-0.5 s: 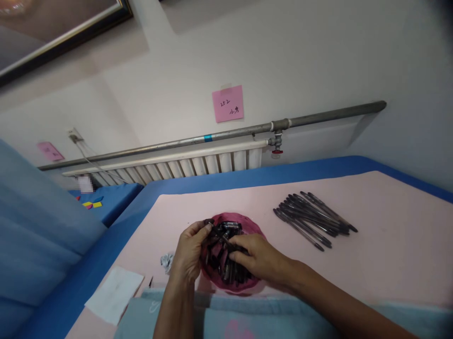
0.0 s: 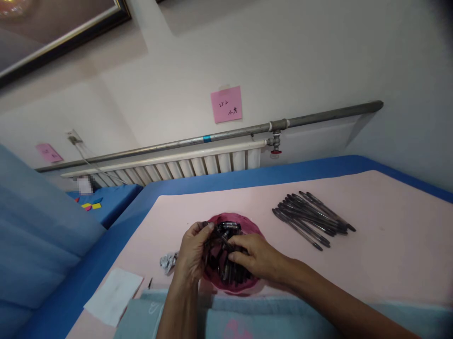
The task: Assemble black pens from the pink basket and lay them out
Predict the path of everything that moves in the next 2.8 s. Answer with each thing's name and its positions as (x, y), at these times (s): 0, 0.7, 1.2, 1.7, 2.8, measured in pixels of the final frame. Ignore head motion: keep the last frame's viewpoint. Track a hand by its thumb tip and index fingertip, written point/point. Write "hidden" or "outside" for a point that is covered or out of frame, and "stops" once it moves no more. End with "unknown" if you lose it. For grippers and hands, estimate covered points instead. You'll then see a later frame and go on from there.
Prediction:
black pen: (226, 241) (225, 239) (227, 240) (226, 241) (227, 227)
left hand: (215, 223)/(212, 225) (215, 221)/(213, 225) (218, 226)/(216, 227) (217, 225)/(217, 225) (213, 235)/(214, 236)
right hand: (232, 255)/(231, 259) (233, 255)/(231, 258) (232, 255)/(231, 258) (232, 256)/(232, 260) (237, 248)/(229, 249)

